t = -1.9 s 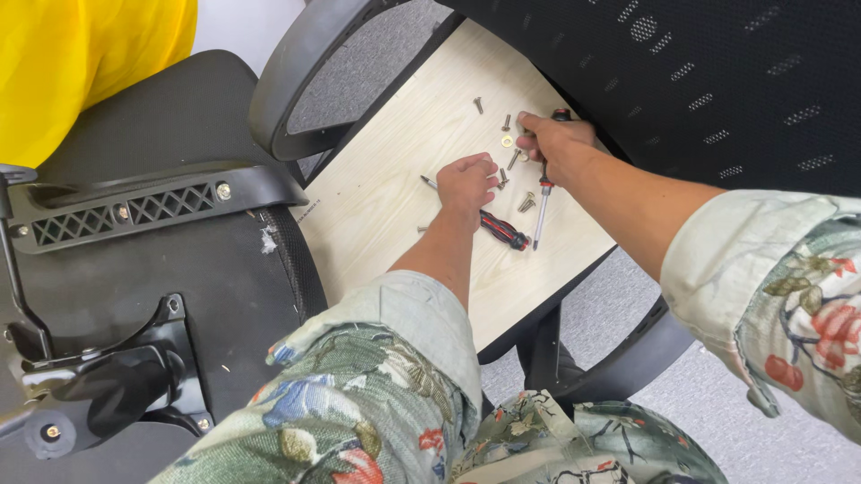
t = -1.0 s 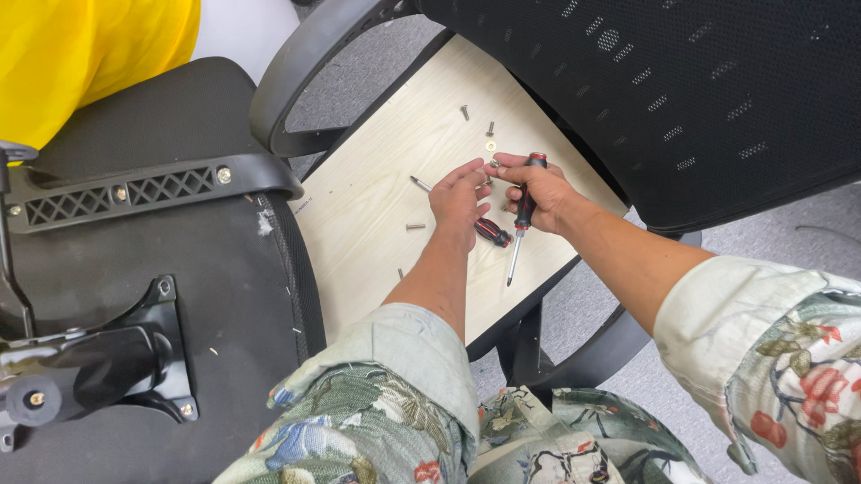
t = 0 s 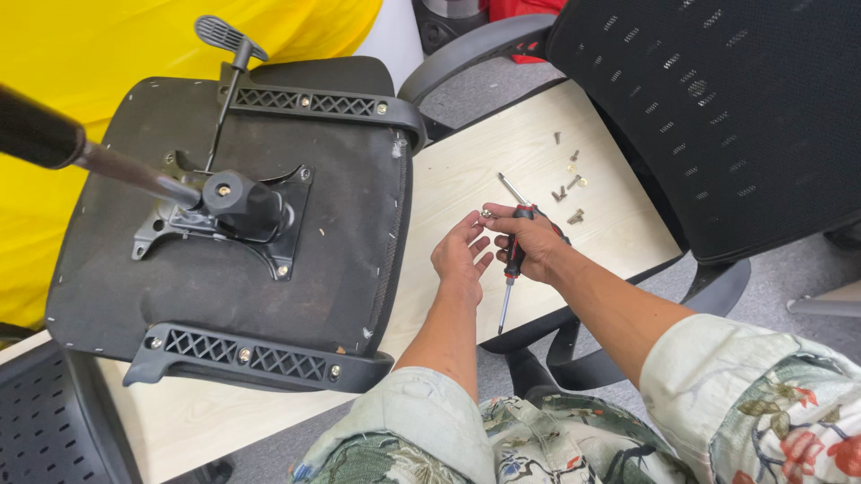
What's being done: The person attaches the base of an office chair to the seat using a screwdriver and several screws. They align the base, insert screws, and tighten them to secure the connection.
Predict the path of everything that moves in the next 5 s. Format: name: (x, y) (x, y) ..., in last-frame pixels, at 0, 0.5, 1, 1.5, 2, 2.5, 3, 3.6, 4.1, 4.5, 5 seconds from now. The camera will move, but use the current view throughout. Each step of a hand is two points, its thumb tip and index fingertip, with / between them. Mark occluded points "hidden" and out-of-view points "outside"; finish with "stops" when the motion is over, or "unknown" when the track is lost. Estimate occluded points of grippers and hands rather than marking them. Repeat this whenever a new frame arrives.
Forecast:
screwdriver with black and red handle: (513, 268) (463, 269) (436, 269) (411, 271) (422, 270) (431, 268) (416, 252) (420, 223) (420, 223) (417, 224) (404, 222)
small metal screw: (486, 214) (428, 215) (416, 231) (369, 230) (373, 233) (382, 230) (363, 204) hidden hidden hidden hidden
black five-legged chair base with casters: (34, 128) (34, 128) (34, 128) (34, 128) (34, 128) (34, 128) (34, 128) (34, 128) (34, 128) (34, 128) outside
left hand: (470, 230)/(477, 212) (401, 231)/(414, 224) (354, 235)/(361, 230) (274, 266)/(260, 261) (286, 272)/(266, 253) (252, 296)/(226, 299) (253, 294)/(233, 296) (291, 288)/(245, 281) (197, 166)/(8, 131) outside outside
right hand: (489, 223)/(483, 209) (434, 218)/(433, 207) (414, 213)/(418, 210) (372, 226)/(371, 220) (377, 226)/(377, 226) (386, 225)/(387, 223) (364, 205)/(372, 206) (373, 181)/(375, 173) (370, 178)/(373, 177) (366, 176)/(374, 178) (354, 177)/(356, 180)

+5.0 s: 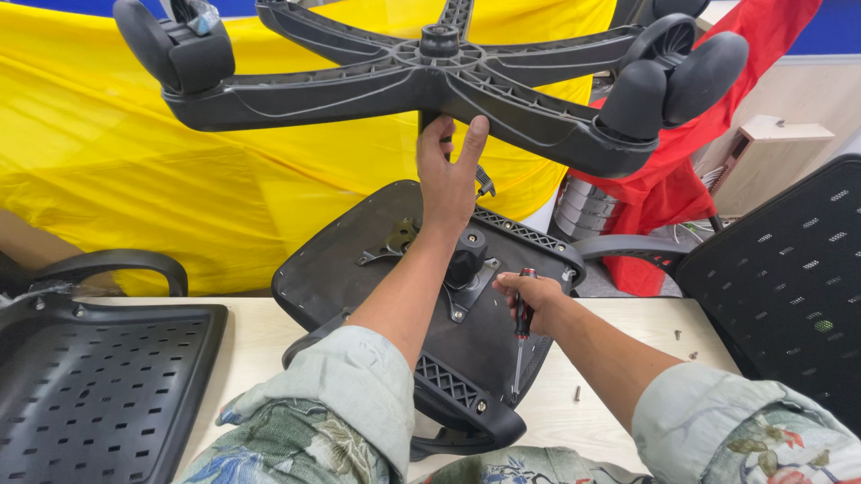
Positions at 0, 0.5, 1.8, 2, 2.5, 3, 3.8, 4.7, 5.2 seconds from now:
screwdriver with black and red handle: (522, 327) (525, 334) (533, 320) (530, 317) (524, 306) stops
black five-legged chair base with casters: (439, 70) (446, 74) (427, 69) (427, 69) (427, 69) (427, 69) (427, 69) (427, 69) (413, 74)
left hand: (483, 126)/(455, 112) (521, 120)/(494, 102) (483, 242)/(466, 221) (482, 258)/(455, 220) (479, 259)/(456, 238) (464, 267)/(447, 251) (455, 266)/(445, 257) (448, 224)/(441, 230) (404, 123)/(378, 119)
right hand: (501, 279)/(500, 282) (505, 282)/(504, 283) (512, 274)/(510, 274) (507, 272)/(505, 270) (495, 262)/(502, 266) (480, 261)/(483, 268) (492, 263)/(493, 271) (492, 264)/(492, 266) (496, 269)/(496, 269)

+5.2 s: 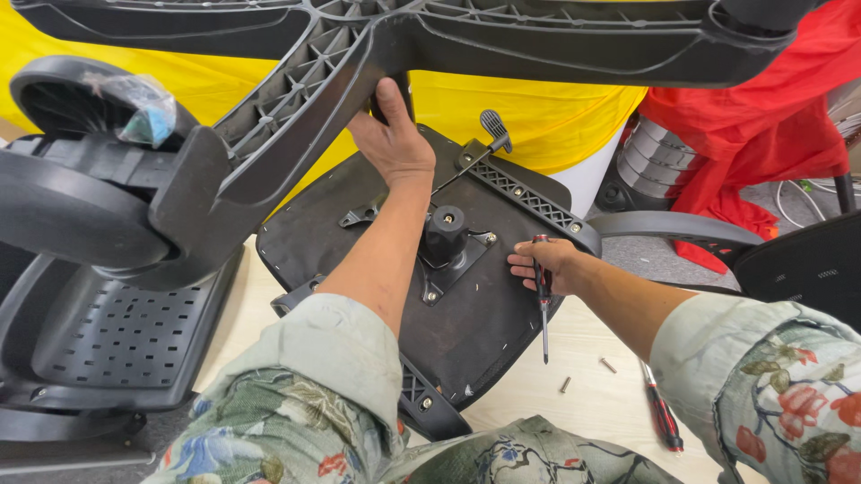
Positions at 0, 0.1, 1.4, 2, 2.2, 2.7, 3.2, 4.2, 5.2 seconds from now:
screwdriver with black and red handle: (543, 294) (545, 294) (554, 294) (568, 293) (565, 292) (561, 287) (563, 290) (552, 274) (549, 273)
black five-legged chair base with casters: (374, 20) (374, 21) (385, 16) (403, 20) stops
left hand: (393, 81)/(374, 74) (391, 76)/(383, 65) (423, 99)/(384, 86) (514, 196)/(520, 194) (538, 247)/(538, 242) (507, 277)/(495, 237) (510, 280)/(506, 229) (527, 302)/(533, 298) (521, 308)/(515, 268)
right hand: (517, 249)/(518, 248) (517, 249)/(518, 248) (519, 260)/(517, 251) (525, 269)/(520, 248) (526, 256)/(522, 254) (522, 273)/(511, 241) (520, 274)/(508, 245) (517, 239)/(519, 230) (515, 233)/(516, 237)

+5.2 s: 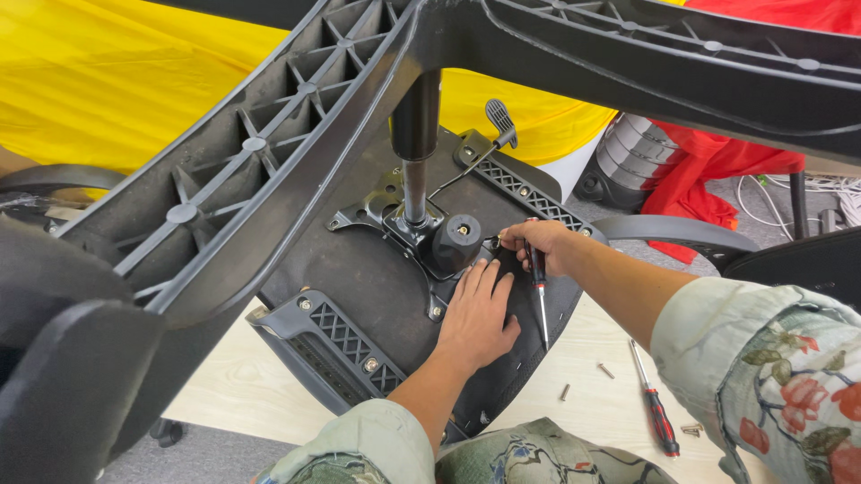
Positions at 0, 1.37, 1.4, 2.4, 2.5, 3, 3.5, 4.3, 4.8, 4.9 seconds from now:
screwdriver with black and red handle: (540, 278) (541, 277) (541, 277) (516, 232) (516, 231) (528, 238) (574, 233) (556, 216) (542, 199) (540, 197)
left hand: (514, 321)/(509, 278) (509, 311)/(511, 305) (508, 311)/(510, 305) (507, 312)/(508, 304) (506, 312)/(507, 304) (506, 311)/(507, 299) (507, 309)/(491, 253) (510, 308)/(496, 252) stops
right hand: (505, 234)/(505, 238) (503, 240)/(500, 236) (503, 242)/(500, 237) (498, 246)/(515, 242) (494, 246)/(511, 237) (508, 249)/(526, 244) (553, 206)/(567, 192) (553, 208)/(584, 155) (550, 189)/(582, 141) (548, 187)/(579, 140)

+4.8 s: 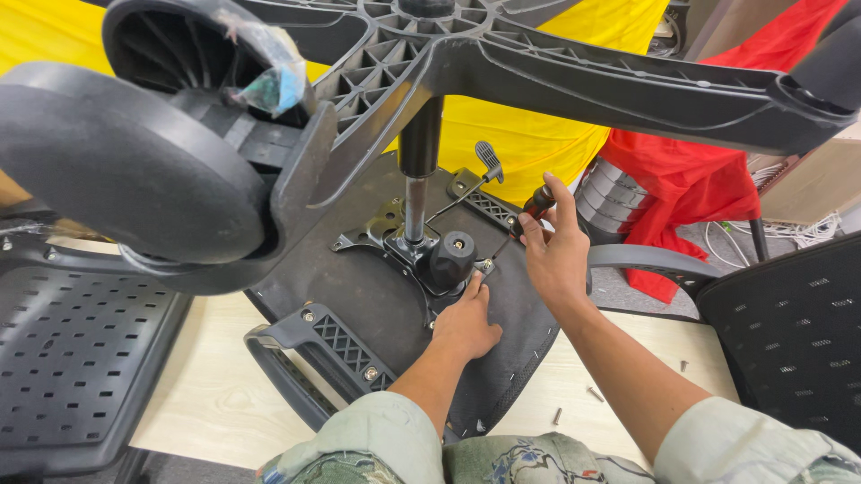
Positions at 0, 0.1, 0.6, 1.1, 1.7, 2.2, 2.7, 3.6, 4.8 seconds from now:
screwdriver with black and red handle: (519, 226) (517, 225) (516, 227) (513, 226) (507, 222) (503, 216) stops
left hand: (494, 332)/(480, 284) (494, 332)/(480, 284) (494, 333)/(482, 286) (494, 333)/(481, 286) (495, 331)/(482, 287) (522, 247)/(498, 242) (511, 212)/(493, 205) (507, 208)/(493, 188) (515, 216)/(506, 188)
right hand: (525, 218)/(550, 177) (523, 216)/(547, 176) (520, 219)/(542, 179) (516, 218)/(540, 179) (508, 216)/(525, 176) (507, 194)/(516, 175) (494, 194)/(521, 187) (497, 201)/(515, 177) (509, 203)/(508, 174)

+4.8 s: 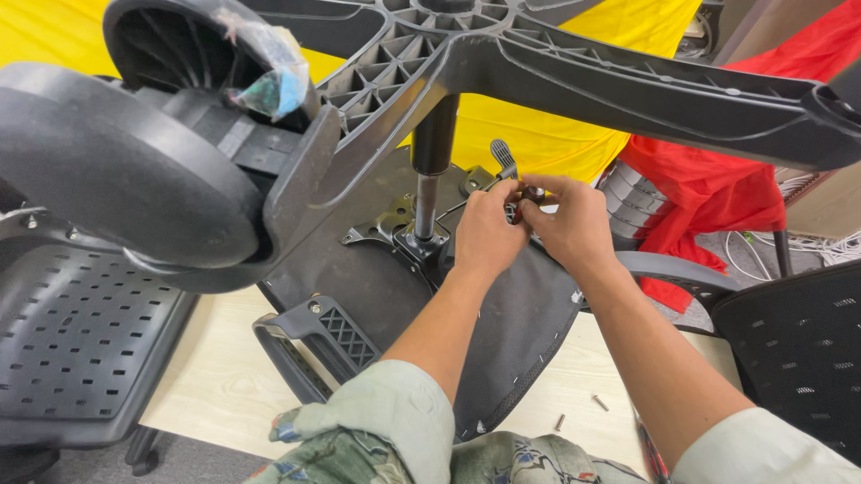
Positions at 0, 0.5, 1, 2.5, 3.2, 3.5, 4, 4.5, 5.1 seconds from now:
right hand: (526, 203)/(527, 175) (532, 201)/(533, 172) (521, 204)/(538, 185) (521, 206)/(556, 177) (525, 198)/(542, 173) (518, 202)/(544, 182) (523, 204)/(547, 181) (529, 205)/(549, 175) (531, 207)/(532, 179)

